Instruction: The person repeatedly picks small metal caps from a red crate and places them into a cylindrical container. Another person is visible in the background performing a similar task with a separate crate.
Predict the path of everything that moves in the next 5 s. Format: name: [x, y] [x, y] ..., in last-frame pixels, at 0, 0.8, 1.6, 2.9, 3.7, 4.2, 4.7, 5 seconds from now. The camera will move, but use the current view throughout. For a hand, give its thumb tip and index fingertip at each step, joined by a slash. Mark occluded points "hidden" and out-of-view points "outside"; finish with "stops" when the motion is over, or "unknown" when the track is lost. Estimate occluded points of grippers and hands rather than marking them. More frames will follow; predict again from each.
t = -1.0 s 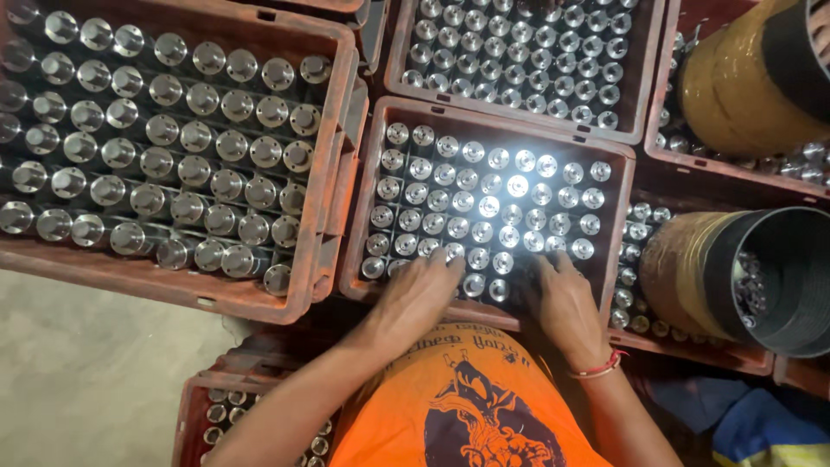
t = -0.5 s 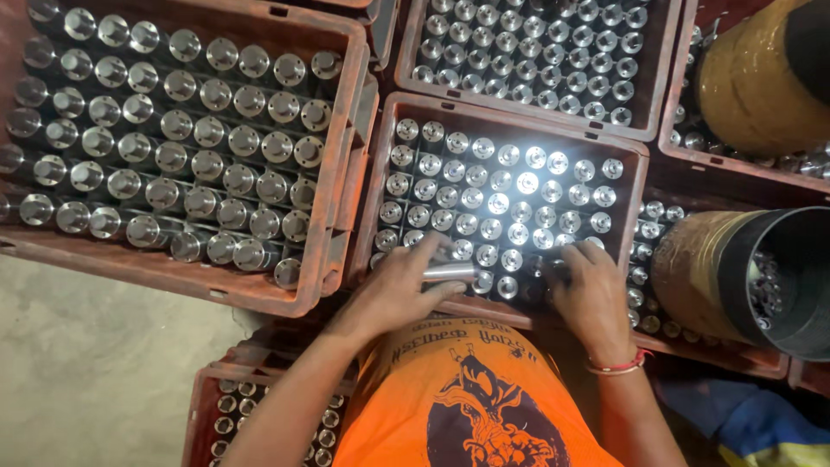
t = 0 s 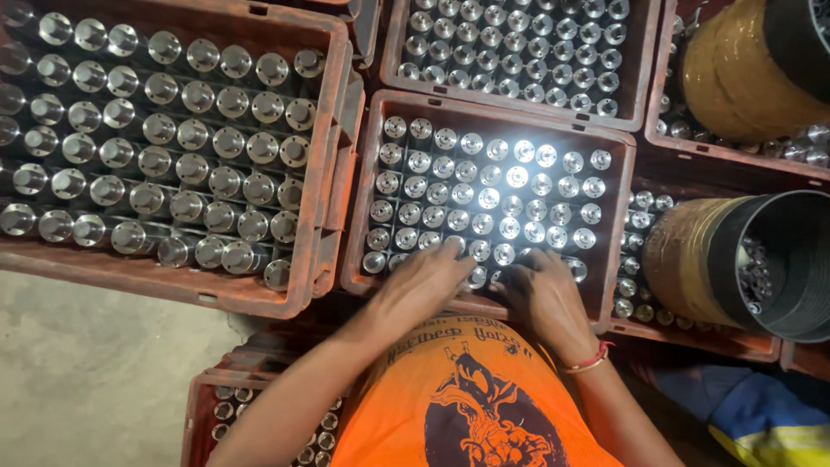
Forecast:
shiny steel cylinder: hidden hidden hidden [546, 266] [529, 224] hidden hidden hidden
left hand: [459, 279]/[463, 273] [472, 236]/[476, 237] [491, 289]/[491, 276] [539, 314]/[533, 291] [527, 193]/[540, 198] [555, 276]/[562, 268] [406, 252]/[406, 245] [396, 257]/[394, 250]
right hand: [501, 287]/[510, 276] [514, 285]/[523, 261] [569, 280]/[578, 262] [566, 290]/[573, 268] [543, 303]/[538, 280] [668, 285]/[631, 280] [535, 296]/[557, 284] [510, 271]/[521, 251]

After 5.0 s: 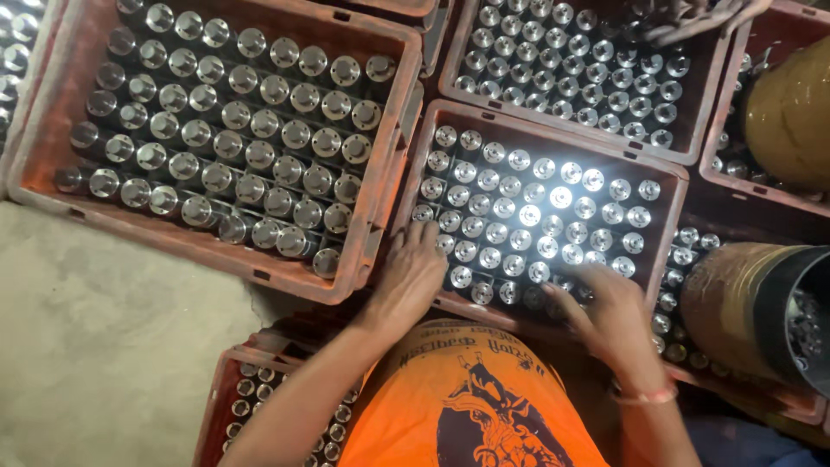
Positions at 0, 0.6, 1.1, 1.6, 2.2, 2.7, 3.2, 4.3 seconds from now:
left hand: [431, 262]/[429, 255] [418, 254]/[411, 233] [417, 258]/[408, 241] [421, 266]/[412, 248] [421, 246]/[422, 220] [405, 220]/[416, 170] [373, 232]/[404, 181] [356, 212]/[367, 164]
right hand: [543, 290]/[557, 272] [461, 269]/[471, 241] [426, 282]/[442, 265] [438, 265]/[443, 245] [461, 231]/[436, 241] [402, 295]/[405, 274] [746, 319]/[752, 308] [704, 341]/[705, 321]

